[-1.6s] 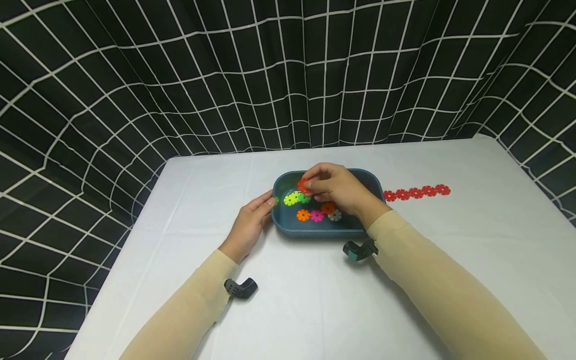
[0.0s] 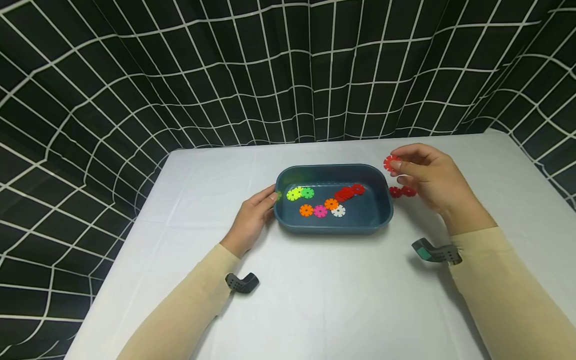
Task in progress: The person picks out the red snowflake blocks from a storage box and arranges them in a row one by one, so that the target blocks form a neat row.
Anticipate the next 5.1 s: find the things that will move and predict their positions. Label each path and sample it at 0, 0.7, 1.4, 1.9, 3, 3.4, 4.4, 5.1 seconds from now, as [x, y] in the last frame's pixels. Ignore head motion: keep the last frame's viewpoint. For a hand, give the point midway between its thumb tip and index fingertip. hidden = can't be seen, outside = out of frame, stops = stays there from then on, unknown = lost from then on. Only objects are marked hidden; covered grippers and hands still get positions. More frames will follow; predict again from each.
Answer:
red snowflake block: [392, 163] [426, 163] [463, 169] [468, 182] [466, 184] stops
right hand: [398, 157] [431, 154] [467, 163] [475, 173] [477, 176] [482, 174] [481, 155] [461, 142]

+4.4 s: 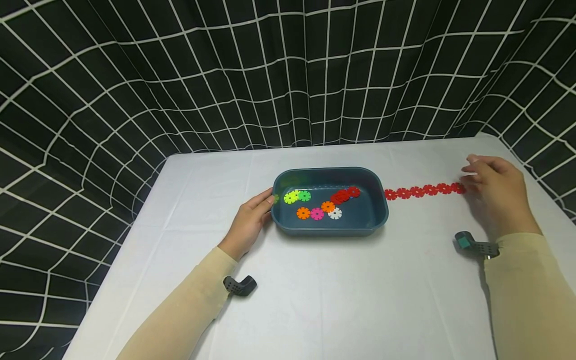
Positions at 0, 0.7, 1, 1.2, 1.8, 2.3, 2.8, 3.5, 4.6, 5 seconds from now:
red snowflake block: [344, 195] [344, 195] [344, 195] [344, 195] [344, 195] [344, 195] [344, 195] [343, 194] [334, 191] [332, 187]
right hand: [472, 158] [452, 145] [437, 140] [431, 138] [390, 149] [354, 161] [338, 165] [341, 192] [337, 193] [335, 186]

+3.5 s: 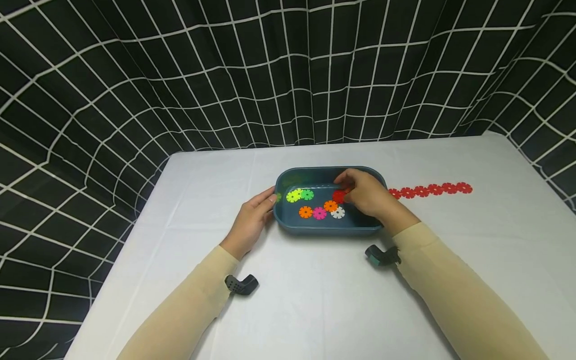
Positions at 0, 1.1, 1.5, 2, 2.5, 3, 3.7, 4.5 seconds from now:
red snowflake block: [346, 193] [337, 191] [335, 186] [339, 179] [350, 176] [373, 167] [423, 156] [471, 168]
right hand: [344, 191] [340, 192] [338, 185] [342, 177] [355, 171] [380, 160] [429, 148] [479, 162]

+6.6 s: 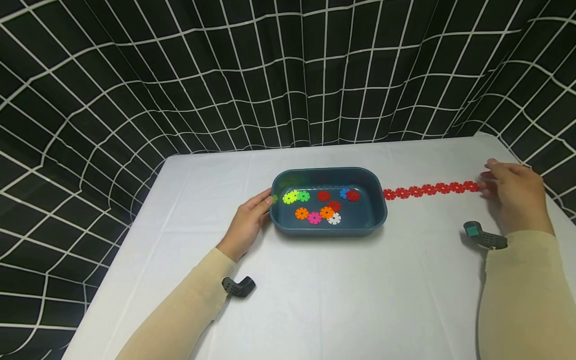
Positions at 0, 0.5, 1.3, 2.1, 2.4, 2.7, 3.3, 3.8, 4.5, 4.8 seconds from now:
red snowflake block: [334, 207] [334, 207] [334, 207] [334, 207] [334, 207] [334, 207] [334, 207] [334, 205] [329, 198] [328, 194]
right hand: [493, 161] [475, 143] [416, 126] [353, 154] [340, 165] [333, 177] [333, 197] [336, 204] [335, 195] [335, 192]

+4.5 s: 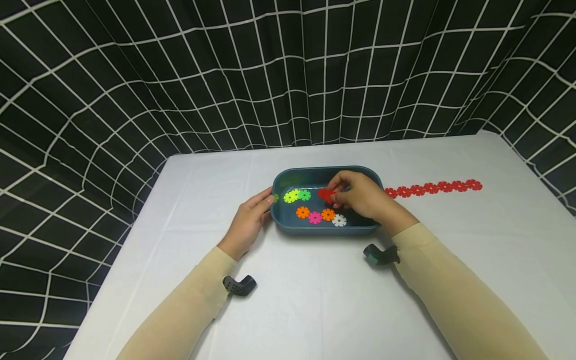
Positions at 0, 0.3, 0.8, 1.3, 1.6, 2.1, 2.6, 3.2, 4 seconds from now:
red snowflake block: [330, 197] [328, 193] [329, 188] [338, 181] [342, 179] [354, 170] [361, 165] [378, 160] [435, 152]
right hand: [336, 194] [336, 191] [336, 185] [344, 177] [348, 173] [361, 164] [369, 159] [384, 154] [440, 143]

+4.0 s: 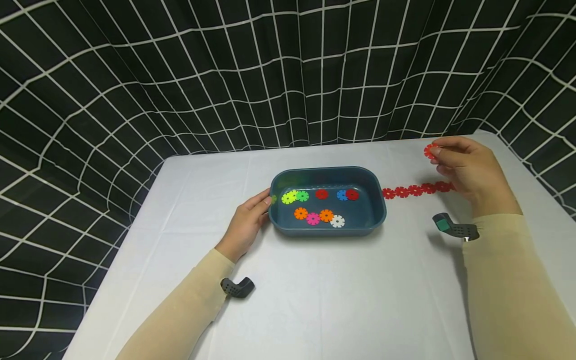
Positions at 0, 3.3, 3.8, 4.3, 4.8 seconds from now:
red snowflake block: [432, 152] [485, 184] stops

